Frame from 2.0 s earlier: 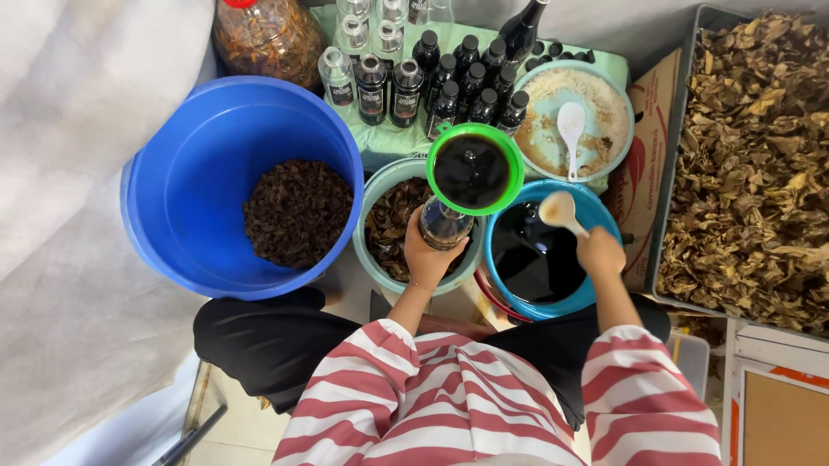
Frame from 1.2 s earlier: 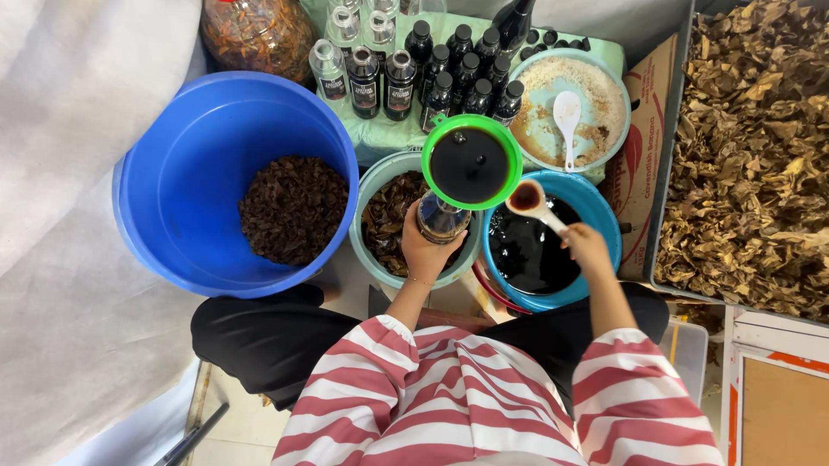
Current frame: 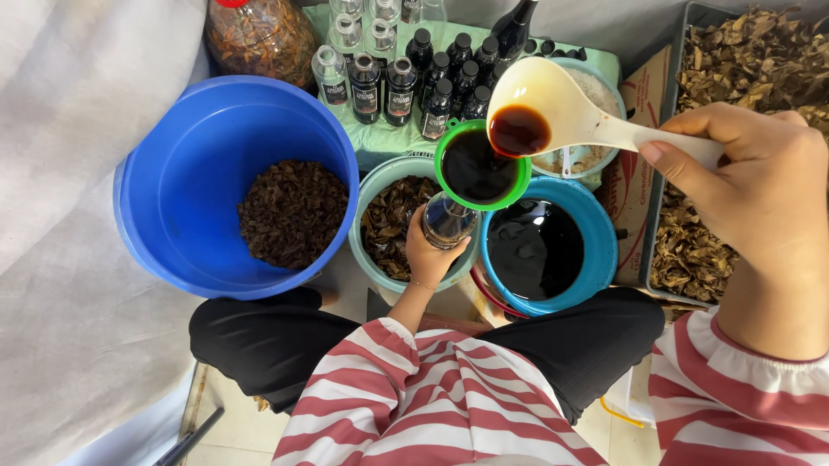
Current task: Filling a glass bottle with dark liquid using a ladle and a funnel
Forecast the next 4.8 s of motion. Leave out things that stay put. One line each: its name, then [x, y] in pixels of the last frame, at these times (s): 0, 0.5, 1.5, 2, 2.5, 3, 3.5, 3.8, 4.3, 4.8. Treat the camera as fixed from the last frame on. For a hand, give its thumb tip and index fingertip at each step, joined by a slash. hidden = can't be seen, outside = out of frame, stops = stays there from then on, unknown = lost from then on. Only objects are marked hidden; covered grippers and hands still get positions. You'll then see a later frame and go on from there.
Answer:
white plastic ladle: [586, 123] [582, 125] [450, 268] stops
green plastic funnel: [482, 166] [480, 166] [475, 153] [479, 156] [485, 155] [490, 154] [494, 149] [498, 146] [495, 145] [483, 154]
left hand: [466, 239]/[427, 207] [466, 238]/[425, 207] [462, 230]/[415, 194] [463, 229]/[418, 194] stops
right hand: [649, 139]/[663, 137] [644, 152]/[664, 148] [450, 278]/[454, 267] [505, 208]/[511, 179] [498, 213]/[520, 85] [503, 209]/[513, 90] [510, 208]/[522, 86] [517, 206]/[527, 81] [511, 204]/[523, 83] [553, 189]/[544, 93]

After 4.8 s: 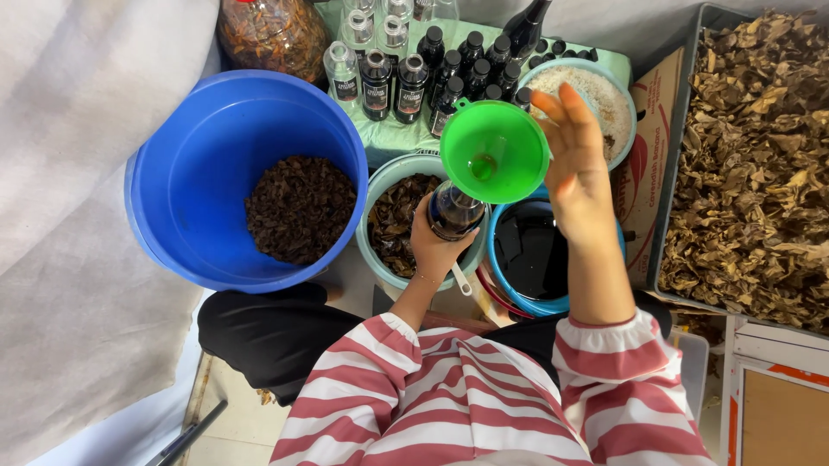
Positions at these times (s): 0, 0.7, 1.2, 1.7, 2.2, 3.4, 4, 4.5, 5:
white plastic ladle: [457, 272] [453, 259] [521, 216] [527, 251] [581, 186] [571, 137] [546, 151] [567, 186] [528, 259]
green plastic funnel: [495, 153] [474, 144] [476, 151] [475, 147] [474, 149] [487, 159] [486, 158] [485, 159] [477, 160]
left hand: [473, 230]/[432, 195] [463, 226]/[414, 191] [467, 227]/[419, 192] [467, 229]/[420, 194] [468, 232]/[421, 197] [470, 235]/[431, 203] [470, 232]/[430, 199] [469, 233]/[424, 198] [467, 231]/[421, 196]
right hand: [571, 187]/[563, 91] [466, 276]/[462, 264] [530, 254]/[529, 238] [533, 262]/[529, 267] [599, 212]/[595, 220] [622, 158]/[664, 168] [592, 201]/[648, 197] [580, 207]/[590, 214] [539, 269]/[540, 271]

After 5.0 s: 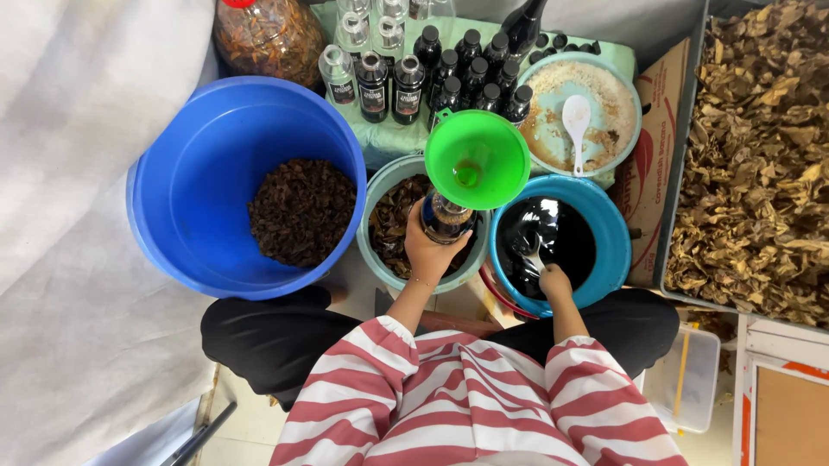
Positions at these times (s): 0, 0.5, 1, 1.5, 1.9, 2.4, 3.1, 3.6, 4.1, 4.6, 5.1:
white plastic ladle: [532, 256] [555, 216] [622, 134] [589, 124] [573, 139] [590, 126] [611, 121] [565, 249] [544, 242] [622, 132] [590, 125]
green plastic funnel: [477, 159] [475, 160] [480, 160] [490, 161] [486, 164] [488, 161] [484, 160] [479, 158] [484, 156] [487, 156] [496, 161]
right hand: [544, 266]/[545, 267] [578, 237]/[576, 237] [683, 158]/[665, 169] [657, 141]/[665, 148] [633, 157]/[646, 156] [654, 149]/[667, 149] [642, 166]/[663, 170] [572, 270]/[582, 259] [563, 251]/[564, 261] [670, 143]/[669, 174] [647, 120]/[680, 151]

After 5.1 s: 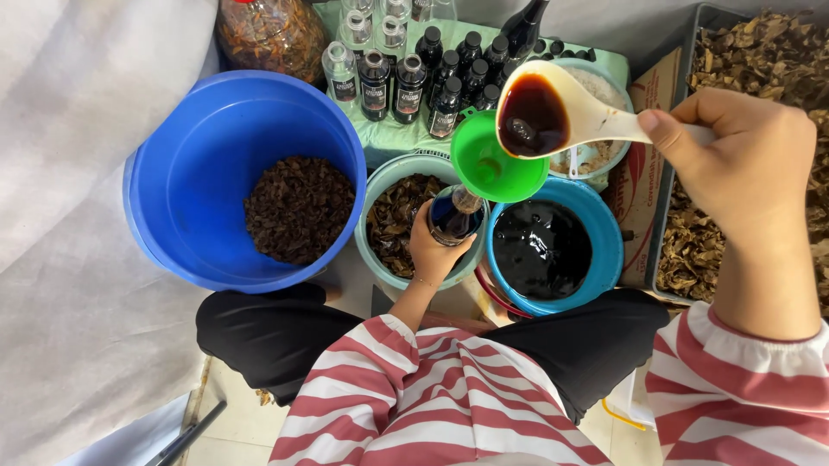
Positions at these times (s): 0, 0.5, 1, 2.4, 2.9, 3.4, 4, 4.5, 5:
white plastic ladle: [591, 119] [578, 127] [580, 130] [582, 134] [581, 134] [584, 131] [610, 119] [533, 237] [473, 246]
green plastic funnel: [496, 158] [490, 159] [489, 159] [489, 159] [489, 158] [489, 157] [484, 157] [475, 161] [487, 157]
right hand: [645, 114]/[676, 146] [633, 126]/[675, 148] [634, 129]/[676, 153] [635, 136]/[676, 160] [630, 152]/[687, 169] [628, 149]/[687, 168] [665, 125]/[682, 176] [549, 252]/[544, 269] [472, 251]/[478, 248]

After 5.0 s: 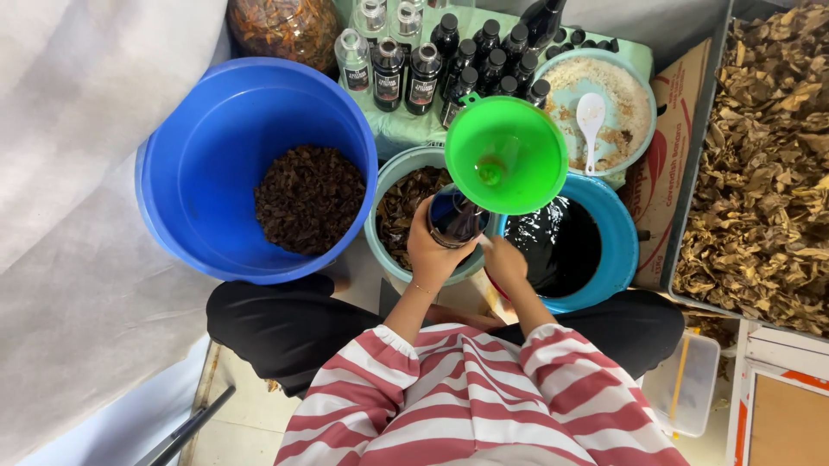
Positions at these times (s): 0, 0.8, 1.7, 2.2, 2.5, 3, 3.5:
green plastic funnel: [505, 154] [543, 132] [586, 105] [554, 140] [556, 116] stops
tall glass bottle: [457, 216] [469, 216] [448, 190] [442, 188] [456, 183] [489, 174] [616, 40]
left hand: [475, 236]/[430, 195] [480, 242]/[440, 198] [468, 219]/[423, 178] [464, 212]/[418, 175] [471, 205]/[429, 166] [490, 209]/[458, 163] [438, 276]/[387, 241]
right hand: [483, 246]/[489, 243] [521, 197]/[592, 95] [580, 119]/[589, 112] [555, 161]/[568, 132] [567, 131]/[592, 111] [508, 157]/[526, 128] outside

